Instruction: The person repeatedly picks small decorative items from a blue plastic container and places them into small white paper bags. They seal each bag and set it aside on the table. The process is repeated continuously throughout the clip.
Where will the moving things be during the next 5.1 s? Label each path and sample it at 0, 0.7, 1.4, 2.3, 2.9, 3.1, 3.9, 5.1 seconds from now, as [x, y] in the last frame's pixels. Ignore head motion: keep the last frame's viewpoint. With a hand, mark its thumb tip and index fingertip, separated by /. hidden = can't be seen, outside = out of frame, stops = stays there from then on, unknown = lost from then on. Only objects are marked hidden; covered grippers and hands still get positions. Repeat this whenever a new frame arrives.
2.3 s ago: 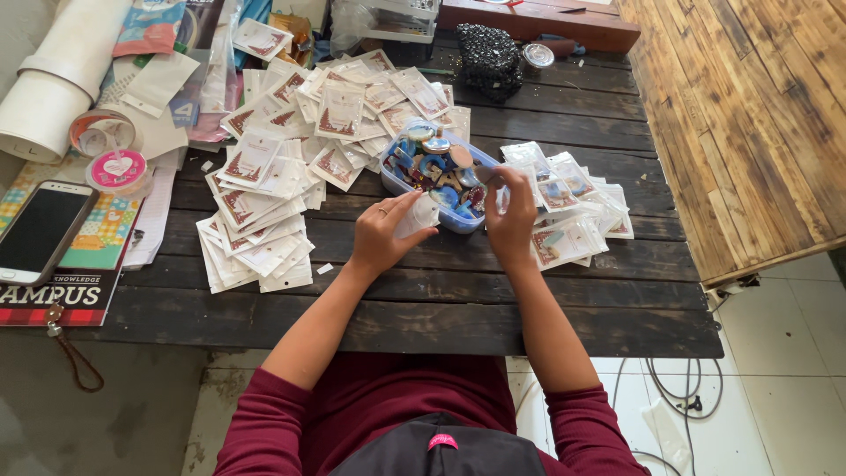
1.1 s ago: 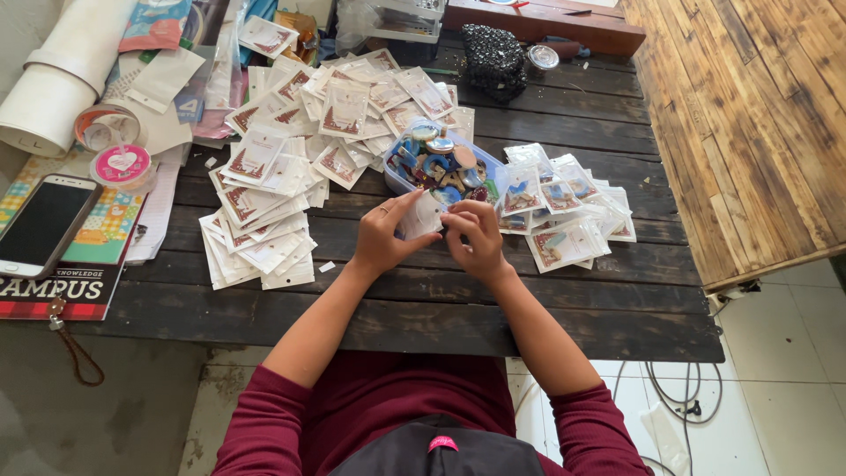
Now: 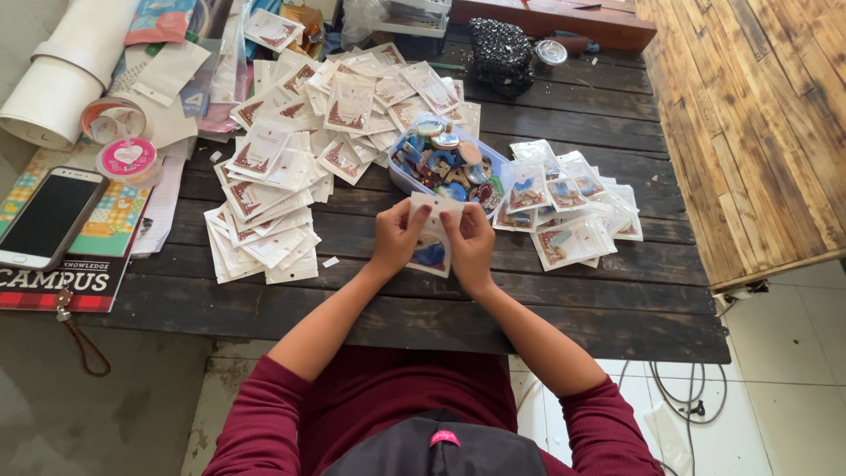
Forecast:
small white printed bag: [432, 235] [433, 236] [433, 238] [434, 236] [424, 220] [424, 208] [530, 172] [528, 164]
left hand: [427, 207]/[422, 221] [414, 204]/[422, 229] [413, 204]/[423, 228] [416, 200]/[426, 222] [397, 193]/[410, 215] [389, 192]/[409, 206] [400, 192]/[412, 194] [380, 181]/[374, 159]
right hand: [444, 211]/[449, 211] [452, 205]/[438, 209] [453, 207]/[442, 210] [453, 208]/[442, 211] [413, 228]/[433, 198] [411, 226]/[439, 196] [526, 180]/[546, 162] [503, 185]/[503, 168]

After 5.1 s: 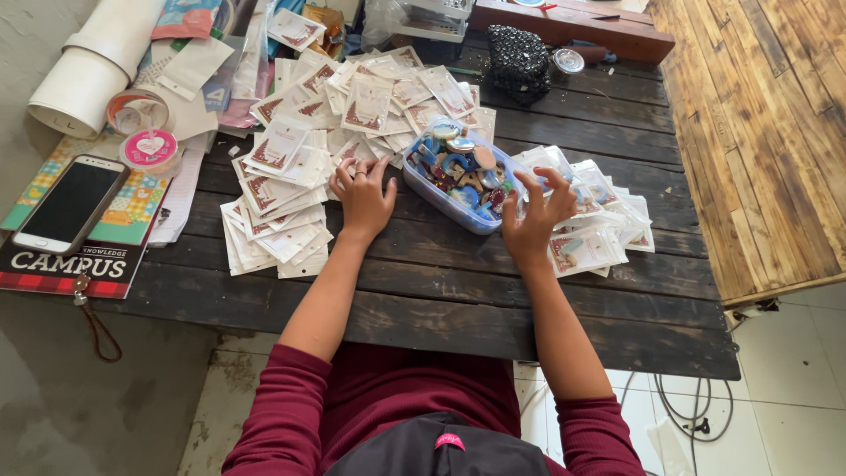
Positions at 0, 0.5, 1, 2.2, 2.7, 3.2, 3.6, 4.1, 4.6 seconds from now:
small white printed bag: [356, 155] [370, 145] [442, 184] [437, 207] [439, 207] stops
left hand: [392, 183]/[387, 161] [386, 176]/[377, 150] [461, 252]/[466, 219] [453, 228]/[439, 180] [455, 231]/[443, 183] [458, 230]/[447, 185] stops
right hand: [515, 191]/[516, 175] [503, 194]/[502, 180] [480, 212]/[473, 190] [467, 212]/[461, 197] [458, 211]/[467, 203] [456, 214]/[470, 209] [468, 206]/[467, 209] [453, 213]/[453, 212] [449, 219]/[442, 211]

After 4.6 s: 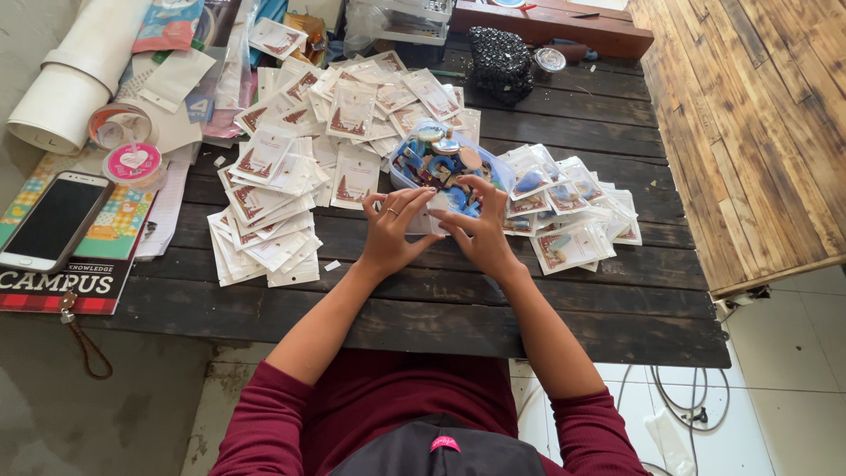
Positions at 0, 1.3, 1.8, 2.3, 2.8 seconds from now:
magenta decorative piece: hidden hidden hidden [480, 189] [446, 199]
right hand: [437, 221]/[430, 214] [497, 188]/[491, 180] [481, 197]/[491, 202] [479, 197]/[486, 197] [457, 206]/[467, 188]

